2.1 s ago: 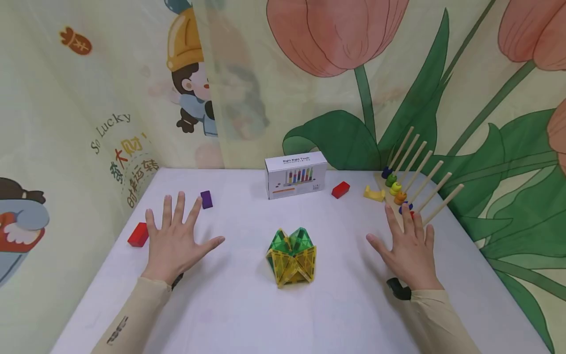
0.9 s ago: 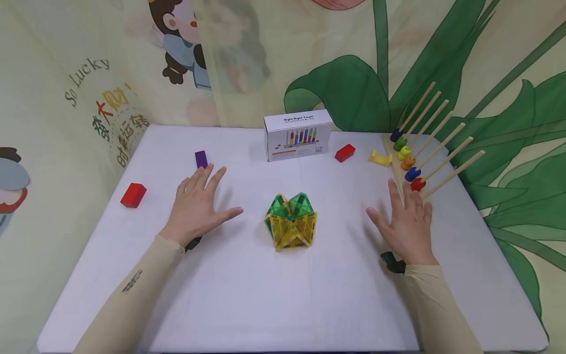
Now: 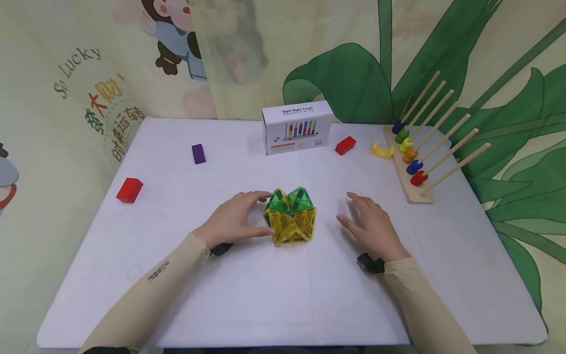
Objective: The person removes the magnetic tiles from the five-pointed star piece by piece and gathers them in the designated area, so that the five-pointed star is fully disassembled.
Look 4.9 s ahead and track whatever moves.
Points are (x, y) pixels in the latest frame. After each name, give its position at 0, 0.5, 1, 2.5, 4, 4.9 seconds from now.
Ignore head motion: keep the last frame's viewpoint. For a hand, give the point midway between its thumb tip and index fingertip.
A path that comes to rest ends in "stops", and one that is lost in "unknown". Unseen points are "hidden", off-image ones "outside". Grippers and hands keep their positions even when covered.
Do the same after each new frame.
yellow triangular magnetic tile: hidden hidden hidden (305, 216) (366, 213) (366, 215)
left hand: (270, 214) (273, 213) (273, 210) (284, 226) (284, 225) (282, 222)
right hand: (343, 207) (311, 224) (308, 220) (297, 231) (376, 216) (287, 234)

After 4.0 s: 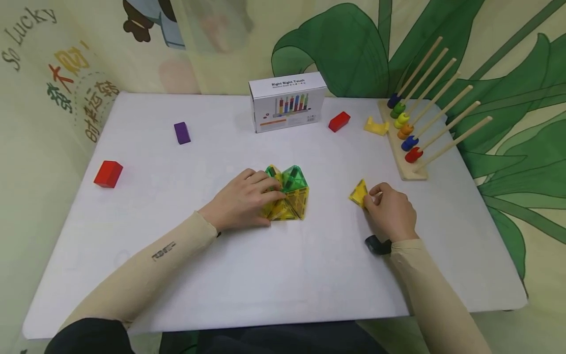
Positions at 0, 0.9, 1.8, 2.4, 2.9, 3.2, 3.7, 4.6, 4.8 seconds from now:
yellow triangular magnetic tile: hidden (276, 208) (251, 277) stops
yellow triangular magnetic tile: hidden hidden (279, 210) (279, 210) (276, 209) (282, 222) (314, 253) (311, 258) (311, 258)
left hand: (276, 210) (274, 206) (273, 207) (270, 205) (269, 205) (269, 207) (268, 204) (255, 175) (264, 178)
right hand: (370, 198) (279, 219) (267, 268) (281, 208) (282, 207) (286, 223) (318, 253) (282, 229) (267, 223)

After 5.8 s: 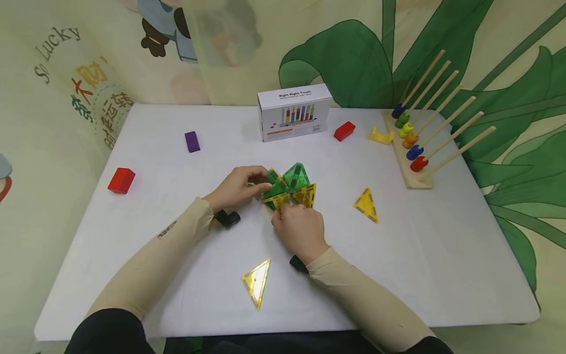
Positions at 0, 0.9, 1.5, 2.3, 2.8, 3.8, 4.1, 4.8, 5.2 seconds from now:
yellow triangular magnetic tile: hidden (286, 197) (288, 197) (292, 196) (294, 197) (366, 242) stops
left hand: (270, 186) (266, 186) (267, 187) (280, 195) (279, 196) (279, 197) (277, 195) (273, 190) (275, 191)
right hand: (282, 219) (292, 209) (294, 211) (289, 207) (296, 208) (374, 251) (360, 234) (292, 201) (287, 198)

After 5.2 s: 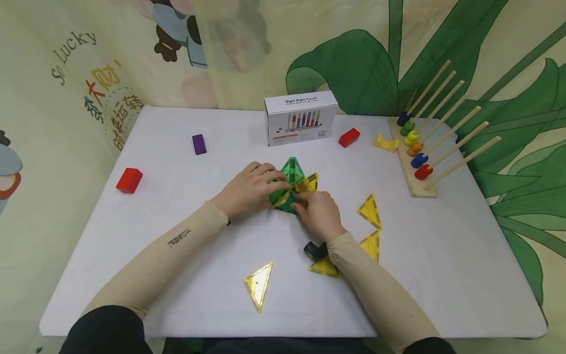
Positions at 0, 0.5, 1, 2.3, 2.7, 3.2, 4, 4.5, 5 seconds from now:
yellow triangular magnetic tile: (282, 200) (284, 208) (284, 213) (229, 224) (183, 230) (170, 222) hidden hidden hidden
green triangular magnetic tile: (289, 205) (291, 209) (292, 213) (290, 230) (287, 243) (288, 245) stops
left hand: (279, 194) (278, 192) (278, 193) (227, 227) (178, 234) (171, 217) (280, 165) (285, 168) (278, 170)
right hand: (291, 202) (292, 203) (293, 210) (295, 232) (294, 242) (295, 242) (279, 219) (269, 202) (277, 205)

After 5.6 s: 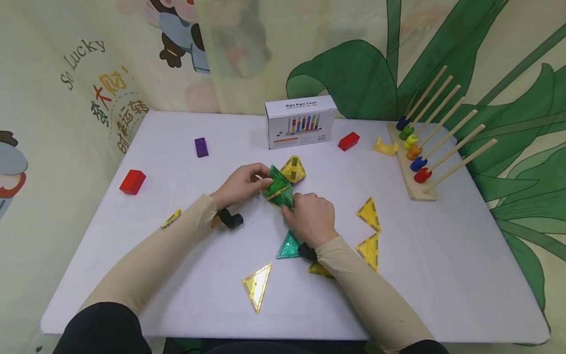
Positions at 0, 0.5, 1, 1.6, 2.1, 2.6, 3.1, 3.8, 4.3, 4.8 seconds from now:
green triangular magnetic tile: hidden (289, 196) (289, 196) (290, 197) (295, 195) (317, 182) (330, 182) stops
yellow triangular magnetic tile: hidden hidden hidden hidden hidden (280, 196) (280, 196) (280, 196) (283, 200) (289, 204)
left hand: (270, 180) (265, 187) (262, 190) (279, 196) stops
right hand: (289, 211) (294, 205) (295, 202) (294, 199) (296, 200) (318, 196) (338, 194) (287, 191) (288, 194) (293, 196)

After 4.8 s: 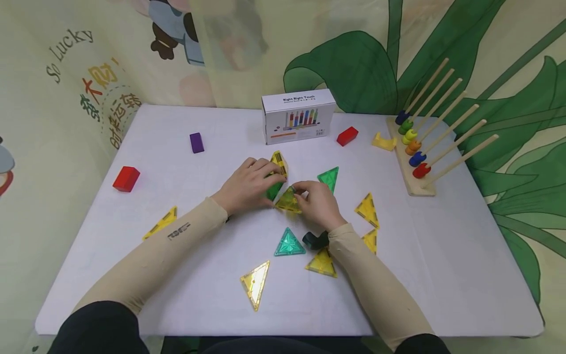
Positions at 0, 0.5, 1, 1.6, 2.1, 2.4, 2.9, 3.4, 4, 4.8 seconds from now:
yellow triangular magnetic tile: (287, 202) (287, 203) (287, 204) (287, 203) (285, 203) (285, 203) (287, 203) (285, 199) (263, 189) (220, 233)
green triangular magnetic tile: (294, 203) (295, 204) (295, 205) (295, 204) (293, 204) (293, 204) (294, 205) (295, 205) (293, 198) (327, 216)
left hand: (278, 194) (278, 192) (279, 192) (276, 192) (277, 192) (278, 192) (283, 201) (284, 201) (256, 190) (225, 225)
right hand: (291, 193) (292, 196) (293, 197) (292, 197) (292, 197) (292, 197) (291, 198) (291, 195) (297, 194) (330, 206)

